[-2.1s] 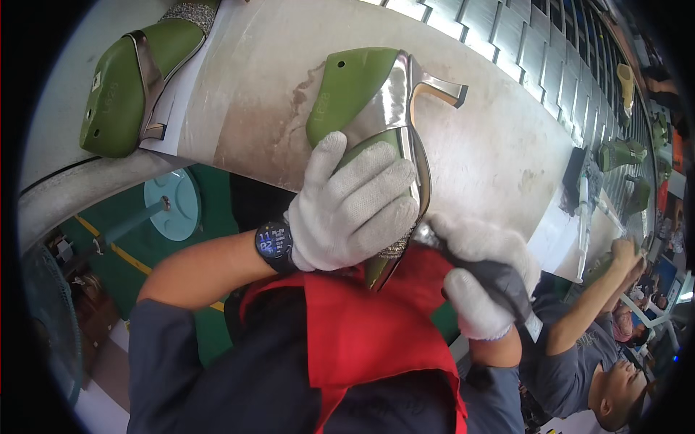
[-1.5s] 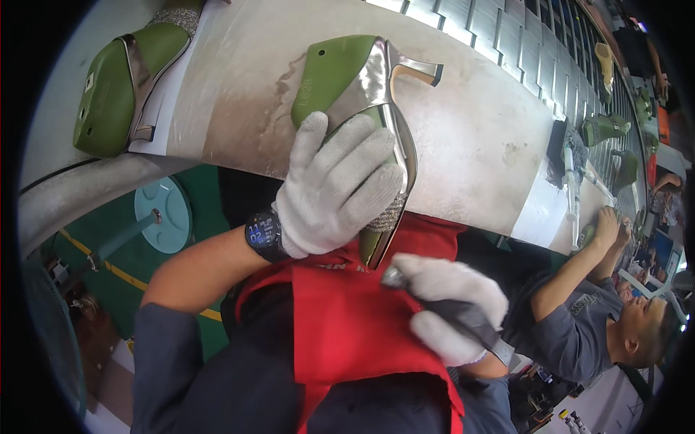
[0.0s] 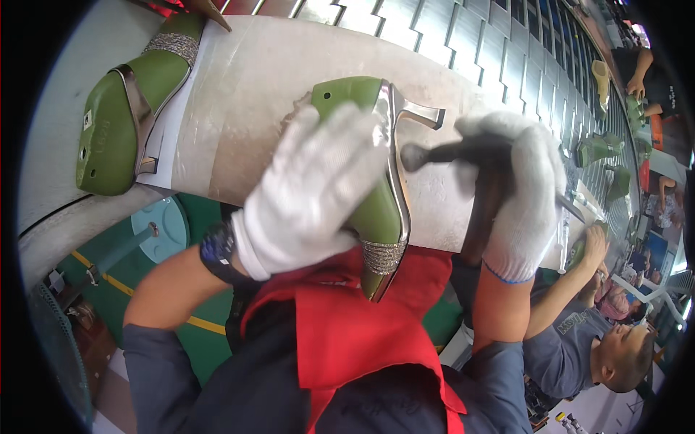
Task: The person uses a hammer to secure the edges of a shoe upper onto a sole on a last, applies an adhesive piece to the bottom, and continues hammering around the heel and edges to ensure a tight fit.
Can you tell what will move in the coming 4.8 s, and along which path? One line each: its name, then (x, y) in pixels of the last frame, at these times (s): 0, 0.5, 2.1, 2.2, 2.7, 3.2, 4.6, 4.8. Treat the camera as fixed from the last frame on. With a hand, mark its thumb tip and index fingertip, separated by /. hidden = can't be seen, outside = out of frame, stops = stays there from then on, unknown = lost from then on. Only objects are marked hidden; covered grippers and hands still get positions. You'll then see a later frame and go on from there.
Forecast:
high-heeled shoe on green last: (375, 174) (368, 173) (376, 165) (400, 163) (550, 33) (523, 52) stops
cobbler's hammer: (483, 157) (471, 153) (495, 173) (484, 166) stops
left hand: (348, 218)/(386, 144) (359, 220)/(385, 99) (374, 203)/(422, 158) (395, 172)/(412, 90) (411, 190)/(419, 149) outside outside outside
right hand: (526, 129)/(487, 118) (499, 100)/(462, 111) (500, 176)/(515, 148) (469, 203)/(501, 157) (540, 40)/(544, 42) (479, 102)/(495, 90) (447, 80)/(456, 59) (446, 78)/(458, 52)

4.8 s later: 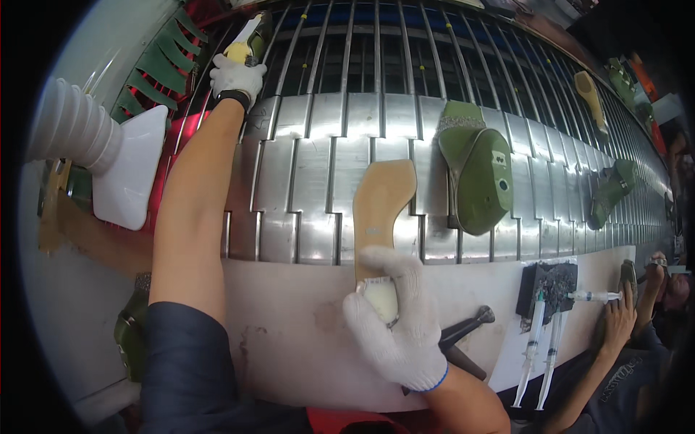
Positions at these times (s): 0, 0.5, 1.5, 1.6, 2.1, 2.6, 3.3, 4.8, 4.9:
high-heeled shoe on green last: (249, 41) (182, 253) (183, 404) (161, 425) (137, 385) outside hidden outside outside
tan outsole with heel: (380, 233) (382, 257) (301, 329) (305, 324) (346, 387) (355, 410) outside outside outside
left hand: (262, 67)/(216, 61) (223, 293)/(145, 256) (204, 390)/(172, 367) (175, 404)/(144, 376) (105, 372)/(93, 327) (141, 393)/(142, 354) unknown
right hand: (357, 294)/(369, 251) (356, 275)/(405, 212) (298, 342)/(315, 361) (305, 344)/(319, 360) (388, 433)/(378, 419) (357, 418)/(350, 399) outside outside outside

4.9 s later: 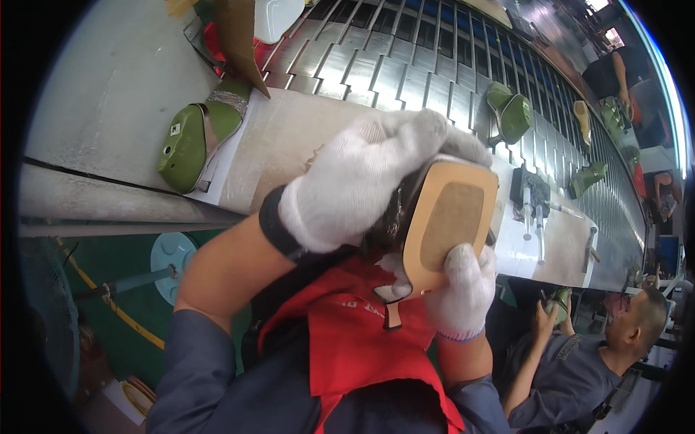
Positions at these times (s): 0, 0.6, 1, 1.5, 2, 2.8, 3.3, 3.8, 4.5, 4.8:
high-heeled shoe on green last: (407, 222) (413, 203) (409, 227) (359, 245) (322, 217) (329, 217) (370, 205) (330, 204) (323, 193) (318, 192)
tan outsole with heel: (443, 230) (452, 204) (415, 236) (367, 267) (308, 242) (316, 242) (381, 195) (333, 221) (322, 213) (315, 212)
left hand: (439, 107)/(475, 150) (453, 118)/(475, 118) (388, 179)/(427, 158) (350, 220)/(330, 200) (300, 176)/(292, 162) (305, 163)/(306, 130) (276, 125)/(328, 127) (301, 118)/(360, 146) (277, 121)/(355, 150) (328, 147)/(348, 153)
right hand: (456, 242)/(415, 220) (469, 207)/(435, 192) (425, 256)/(387, 255) (345, 300)/(350, 289) (322, 272)/(332, 256) (333, 270)/(353, 260) (459, 214)/(450, 193) (347, 206)/(341, 163) (349, 211)/(332, 163) (340, 206)/(325, 165)

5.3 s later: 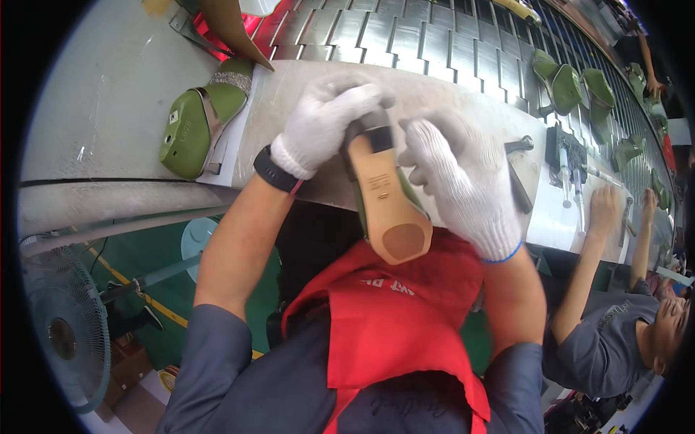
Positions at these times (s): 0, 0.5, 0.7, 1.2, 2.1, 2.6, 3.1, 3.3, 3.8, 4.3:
high-heeled shoe on green last: (380, 179) (396, 176) (399, 171) (405, 171) (410, 172) (405, 175) (391, 169) (389, 170) (404, 168) (403, 166)
tan outsole with heel: (386, 193) (412, 190) (416, 184) (422, 183) (427, 177) (420, 182) (397, 189) (393, 195) (404, 194) (400, 202)
left hand: (369, 87)/(386, 97) (405, 73)/(422, 88) (417, 71)/(427, 84) (434, 84)/(436, 95) (434, 82)/(427, 94) (428, 107)/(425, 89) (369, 217)/(352, 154) (373, 223)/(362, 163) (388, 241)/(393, 159) (386, 196)/(376, 128)
right hand: (410, 128)/(408, 128) (403, 116)/(421, 108) (413, 107)/(429, 102) (402, 128)/(414, 108) (414, 154)/(425, 125) (418, 142)/(423, 128) (421, 185)/(429, 127) (412, 192)/(418, 133) (431, 185)/(419, 140) (431, 171)/(433, 168)

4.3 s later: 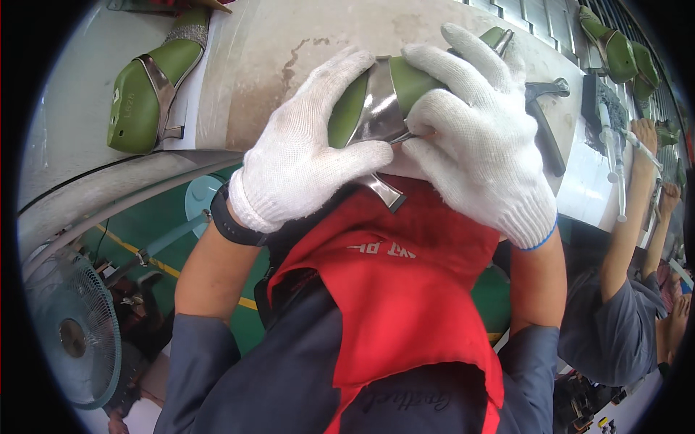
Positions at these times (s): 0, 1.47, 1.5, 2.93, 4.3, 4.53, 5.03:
cobbler's hammer: (536, 103) (536, 103) (536, 103) (536, 103) (547, 139) (530, 139) (553, 128)
high-heeled shoe on green last: (400, 103) (408, 99) (409, 99) (412, 98) (434, 99) (442, 97) (454, 101)
tan outsole with heel: (396, 152) hidden hidden (424, 131) (473, 100) (472, 101) (483, 94)
left hand: (375, 144)/(360, 55) (389, 128)/(387, 49) (390, 127)/(387, 48) (395, 124)/(411, 42) (440, 119)/(477, 25) (436, 124)/(474, 34) (440, 129)/(486, 42)
right hand: (440, 111)/(441, 106) (427, 136)/(433, 110) (428, 134)/(434, 107) (456, 135)/(459, 79) (540, 121)/(532, 102) (531, 127)/(512, 100) (521, 124)/(538, 92)

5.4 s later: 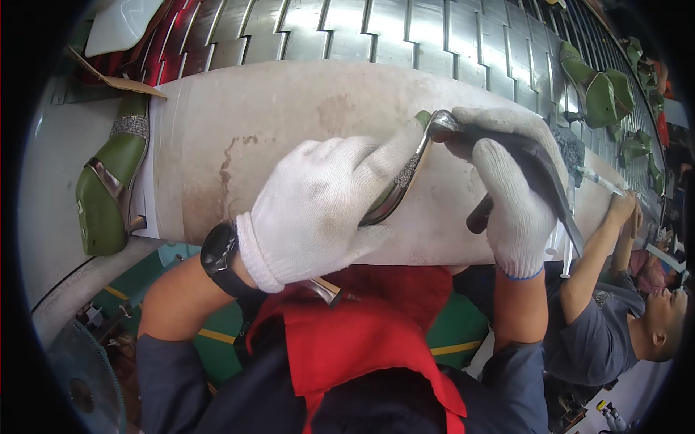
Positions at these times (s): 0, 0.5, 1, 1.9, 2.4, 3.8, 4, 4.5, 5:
cobbler's hammer: (505, 152) (512, 138) (483, 233) (403, 287) (385, 292) (498, 179) (493, 132) (482, 354) outside
high-heeled shoe on green last: (378, 201) (380, 202) (380, 206) (367, 204) (345, 199) (376, 193) (370, 192) (304, 321) (334, 323)
tan outsole with heel: hidden hidden hidden (391, 197) (348, 232) (398, 196) (398, 196) hidden hidden
left hand: (367, 219)/(411, 128) (367, 216)/(413, 125) (374, 213)/(416, 127) (373, 214)/(400, 120) (352, 193)/(366, 135) (398, 202)/(394, 136) (391, 204)/(383, 126) (379, 335)/(433, 308) (404, 331)/(444, 339)
right hand: (473, 152)/(473, 120) (486, 134)/(484, 110) (443, 222)/(454, 184) (379, 254)/(391, 243) (360, 263)/(370, 253) (460, 170)/(461, 141) (476, 119)/(468, 100) (448, 346)/(474, 300) outside

